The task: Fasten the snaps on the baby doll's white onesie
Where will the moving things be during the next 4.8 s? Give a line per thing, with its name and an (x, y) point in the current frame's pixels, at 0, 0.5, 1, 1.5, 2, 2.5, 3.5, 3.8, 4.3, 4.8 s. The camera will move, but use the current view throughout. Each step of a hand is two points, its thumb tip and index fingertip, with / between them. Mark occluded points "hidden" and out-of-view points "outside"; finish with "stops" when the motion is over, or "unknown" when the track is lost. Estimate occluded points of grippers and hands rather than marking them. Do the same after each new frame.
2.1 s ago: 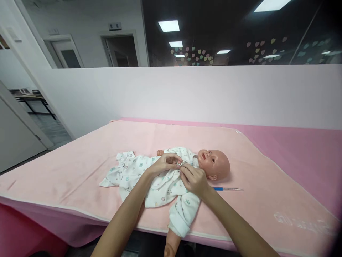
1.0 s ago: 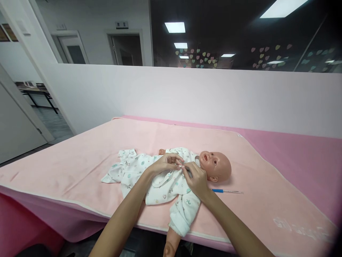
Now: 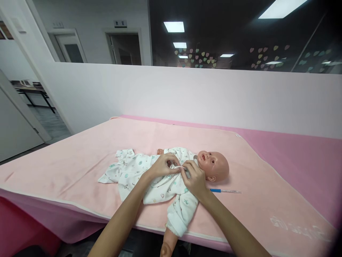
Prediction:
left hand: (182, 170)/(181, 168) (180, 170)/(180, 169) (180, 169)/(182, 167) (180, 169)/(180, 167) (179, 169)/(179, 167) (178, 167)/(178, 168) (180, 169)/(177, 172) (175, 177)/(170, 180) (160, 177)/(160, 173) (165, 179)/(167, 171)
right hand: (184, 169)/(181, 168) (184, 168)/(182, 169) (183, 168)/(182, 168) (181, 169)/(181, 168) (181, 170)/(180, 169) (182, 169)/(180, 168) (184, 167)/(181, 167) (184, 167)/(181, 166) (186, 169)/(178, 163) (174, 175)/(171, 172)

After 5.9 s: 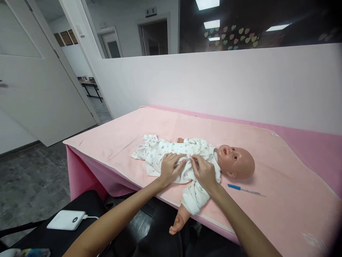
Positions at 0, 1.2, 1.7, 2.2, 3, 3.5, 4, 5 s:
left hand: (184, 161)/(186, 157) (186, 166)/(188, 163) (184, 164)/(187, 161) (183, 164)/(186, 163) (185, 166)/(188, 165) (185, 164)/(187, 162) (185, 164)/(184, 162) (192, 145)/(190, 152)

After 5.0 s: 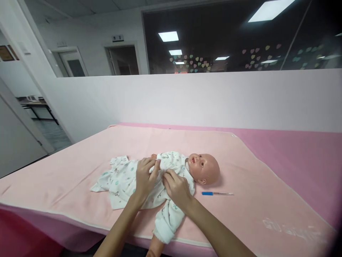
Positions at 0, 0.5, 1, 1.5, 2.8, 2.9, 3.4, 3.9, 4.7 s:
thermometer with blue cap: (217, 193) (217, 193) (217, 197) (197, 153) (206, 123) (194, 130) (207, 126) (190, 121) (171, 139)
left hand: (160, 162)/(160, 170) (185, 160)/(181, 167) (184, 168)/(184, 167) stops
right hand: (166, 178)/(162, 175) (179, 185)/(171, 180) (227, 204)/(226, 205) (214, 145)/(222, 161) (195, 119)/(204, 134) (194, 119)/(204, 134) (188, 120)/(197, 137) (189, 120)/(197, 138) (184, 123)/(191, 140)

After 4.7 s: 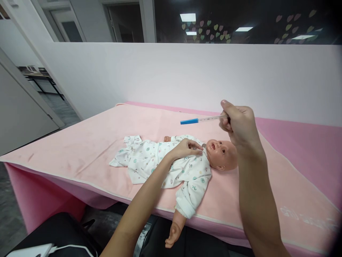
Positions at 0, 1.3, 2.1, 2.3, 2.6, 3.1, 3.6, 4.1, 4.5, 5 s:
thermometer with blue cap: (205, 119) (237, 113) (243, 189) (242, 182) stops
left hand: (203, 153)/(203, 151) (203, 153)/(203, 151) (199, 153)/(201, 152) (199, 150)/(201, 149) (198, 149)/(200, 148) (197, 148)/(194, 142) (198, 148)/(194, 143) (191, 155)/(192, 153) (185, 156)/(190, 147) (185, 157)/(190, 147)
right hand: (222, 101)/(228, 123) (222, 100)/(228, 123) (257, 177)/(261, 196) (266, 178)/(267, 189) (208, 153)/(204, 141) (199, 150)/(199, 139) (199, 148)/(198, 140) (204, 150)/(199, 147) (204, 151)/(199, 145) (188, 159)/(183, 151)

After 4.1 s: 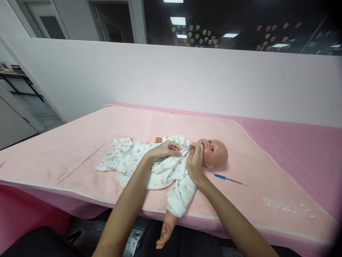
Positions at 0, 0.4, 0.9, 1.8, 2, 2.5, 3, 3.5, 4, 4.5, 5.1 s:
left hand: (182, 156)/(182, 153) (175, 156)/(181, 148) (176, 158)/(181, 148) (176, 155)/(181, 149) (176, 155)/(181, 148) (176, 156)/(180, 149) (175, 156)/(179, 149) (163, 163)/(166, 161) (164, 161)/(165, 160) (165, 159)/(167, 160) (165, 162)/(168, 160)
right hand: (194, 150)/(189, 147) (194, 150)/(189, 145) (179, 159)/(173, 152) (177, 158)/(173, 154) (177, 157)/(174, 153) (179, 156)/(175, 150) (179, 156)/(176, 154) (184, 153)/(182, 152) (177, 157)/(173, 153) (166, 163)/(165, 160) (168, 161)/(166, 159)

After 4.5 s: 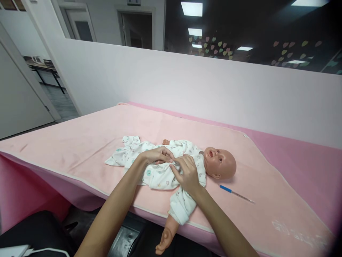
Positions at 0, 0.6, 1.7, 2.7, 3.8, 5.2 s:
left hand: (173, 162)/(174, 164) (172, 165)/(175, 163) (171, 163)/(176, 162) (160, 138)/(161, 138) (188, 149)/(186, 150) unknown
right hand: (173, 166)/(172, 162) (175, 164)/(173, 162) (177, 163)/(175, 163) (181, 176)/(180, 176) (181, 156)/(186, 152) (191, 143)/(191, 139)

